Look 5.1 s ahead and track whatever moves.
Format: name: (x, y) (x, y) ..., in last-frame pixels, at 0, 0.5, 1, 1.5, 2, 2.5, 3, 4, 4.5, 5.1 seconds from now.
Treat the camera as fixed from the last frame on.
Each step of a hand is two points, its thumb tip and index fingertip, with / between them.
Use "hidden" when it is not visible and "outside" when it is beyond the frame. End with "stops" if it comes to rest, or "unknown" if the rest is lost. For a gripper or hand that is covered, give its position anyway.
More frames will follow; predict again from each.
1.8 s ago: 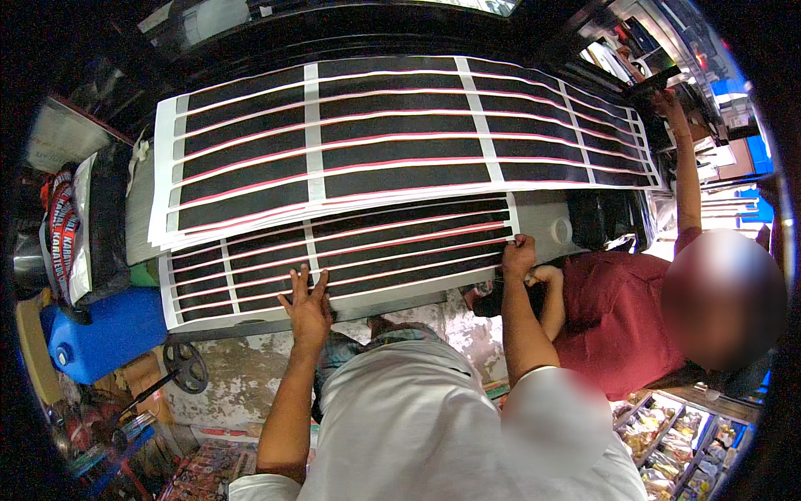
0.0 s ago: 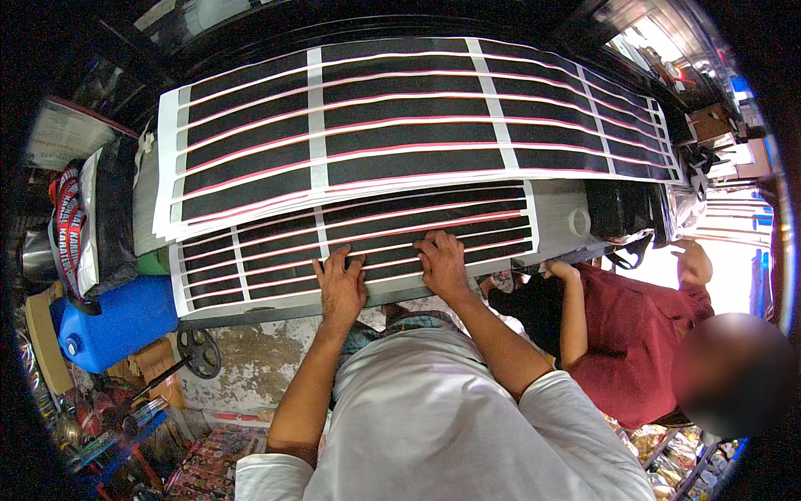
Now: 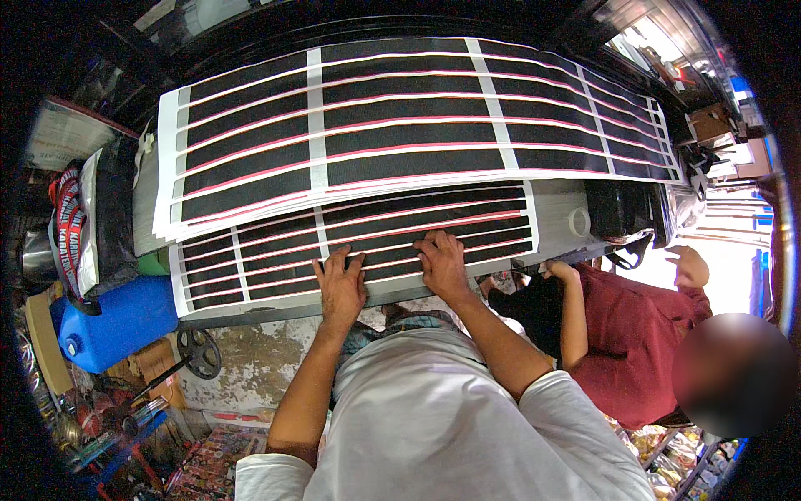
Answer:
right hand: (423, 256)/(417, 245) (426, 252)/(418, 242) (445, 264)/(439, 252) (435, 269)/(429, 256) (460, 259)/(460, 244) (470, 260)/(473, 245) (468, 270)/(455, 250) (464, 268)/(455, 251) (469, 259)/(475, 239) (480, 255)/(493, 235)

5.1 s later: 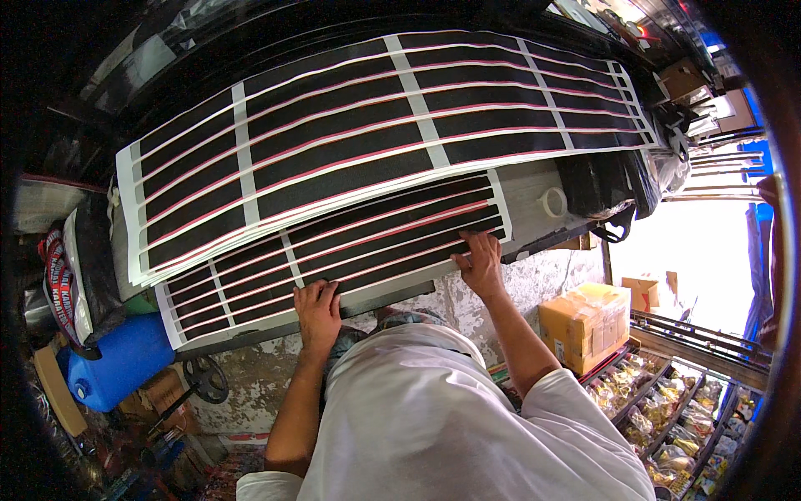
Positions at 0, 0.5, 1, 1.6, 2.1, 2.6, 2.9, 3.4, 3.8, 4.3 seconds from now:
right hand: (453, 255)/(463, 233) (462, 253)/(470, 230) (477, 248)/(473, 228) (485, 244)/(481, 227) (448, 251)/(444, 240) (402, 264)/(396, 249) (403, 262)/(398, 246) (410, 257)/(406, 239) (399, 247)/(395, 229) (400, 247)/(394, 230)

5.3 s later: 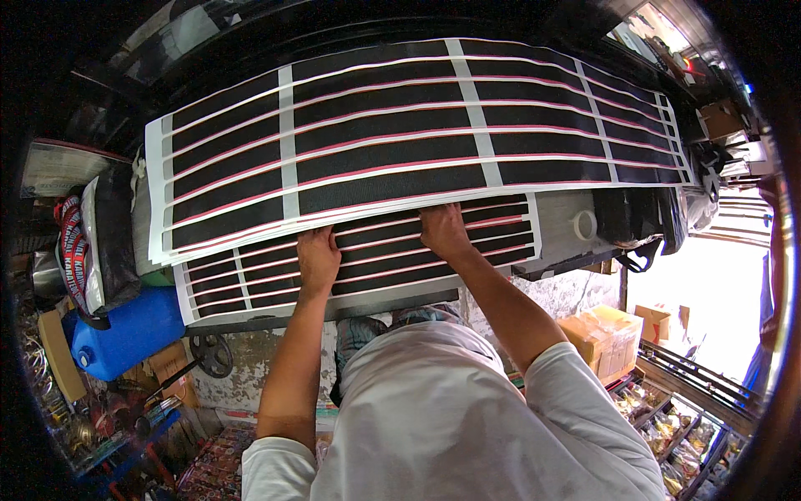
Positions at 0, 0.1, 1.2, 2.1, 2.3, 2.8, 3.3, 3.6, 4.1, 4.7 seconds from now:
left hand: (330, 234)/(331, 219) (330, 234)/(331, 219) (334, 241)/(340, 223) (337, 241)/(341, 222) (339, 240)/(344, 219) (339, 237)/(344, 219) (303, 242)/(300, 226) (310, 273)/(303, 255) (341, 249)/(328, 233) (341, 248)/(328, 233)
right hand: (424, 223)/(413, 199) (425, 224)/(413, 200) (427, 224)/(415, 192) (434, 217)/(428, 196) (433, 220)/(424, 197) (434, 218)/(423, 194) (455, 210)/(456, 190) (470, 234)/(466, 219) (426, 224)/(422, 206) (421, 223)/(417, 205)

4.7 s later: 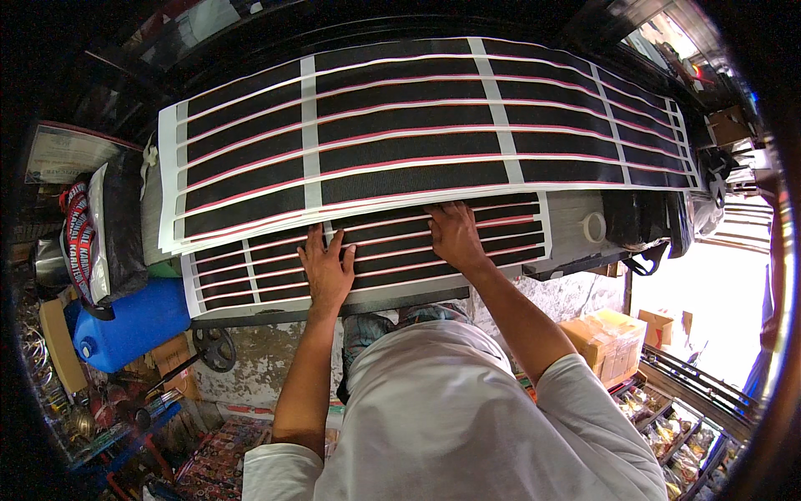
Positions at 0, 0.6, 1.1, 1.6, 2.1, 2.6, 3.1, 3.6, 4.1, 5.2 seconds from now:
roll of white masking tape: (595, 227) (595, 227) (595, 227) (595, 227) (595, 227) (595, 227) (590, 223) (576, 301) (524, 315) (474, 296)
left hand: (351, 247)/(339, 232) (350, 248)/(338, 231) (326, 285)/(296, 266) (346, 379)/(340, 376) (350, 392)/(346, 384) (386, 421)/(384, 421) (368, 372)/(367, 368) (522, 308)/(511, 276) (515, 326)/(507, 316) (469, 293)/(465, 291)
right hand: (433, 225)/(430, 207) (434, 224)/(431, 210) (471, 239)/(466, 225) (453, 315)/(451, 307) (496, 368)/(498, 363) (500, 357)/(502, 350) (568, 243)/(583, 223) (562, 296)/(550, 300) (513, 310)/(502, 290) (419, 174)/(420, 168)

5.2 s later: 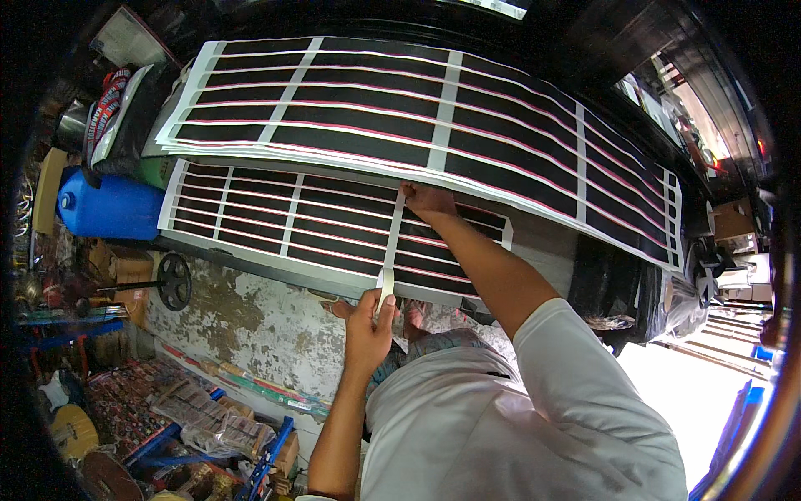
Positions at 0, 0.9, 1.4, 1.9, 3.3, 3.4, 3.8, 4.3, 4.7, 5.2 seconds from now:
roll of white masking tape: (384, 289) (379, 290) (377, 285) (366, 299) (372, 302) (373, 302) (376, 324) (382, 353) (482, 303) (538, 276)
left hand: (392, 297)/(392, 297) (386, 300)/(388, 300) (386, 293)/(387, 294) (370, 282)/(368, 311) (377, 290)/(370, 302) (377, 291)/(371, 300) (393, 299)/(392, 294) (385, 341)/(369, 319) (406, 325)/(400, 308) (358, 273)/(361, 260)
right hand: (398, 182)/(404, 180) (397, 189)/(405, 173) (395, 190)/(402, 175) (402, 169)/(412, 154) (379, 283)/(380, 268) (381, 290)/(378, 270) (380, 287)/(373, 269) (411, 340)/(418, 325) (488, 312)/(494, 307) (531, 289)/(536, 284)

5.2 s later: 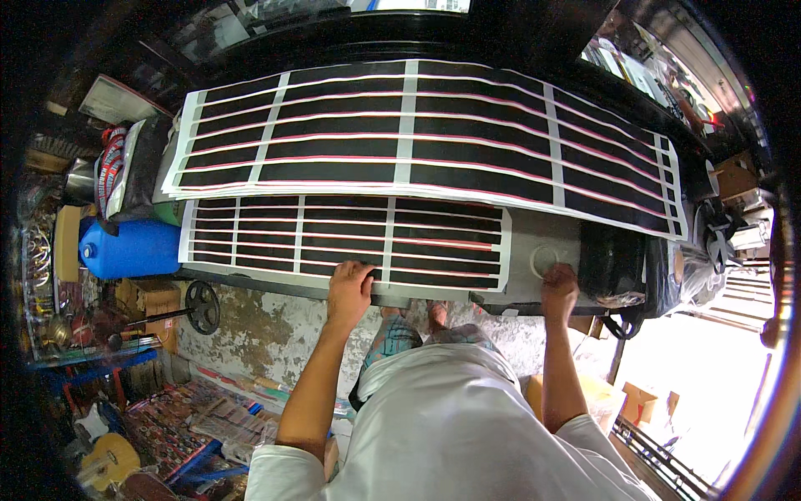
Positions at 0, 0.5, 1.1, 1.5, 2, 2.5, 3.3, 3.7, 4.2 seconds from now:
right hand: (541, 274)/(546, 269) (405, 286)/(401, 275) (406, 287)/(403, 270) (402, 292)/(399, 270) (399, 294)/(393, 285) (398, 292)/(394, 284) (398, 291)/(394, 282) (400, 292)/(395, 283) (405, 297)/(399, 288)

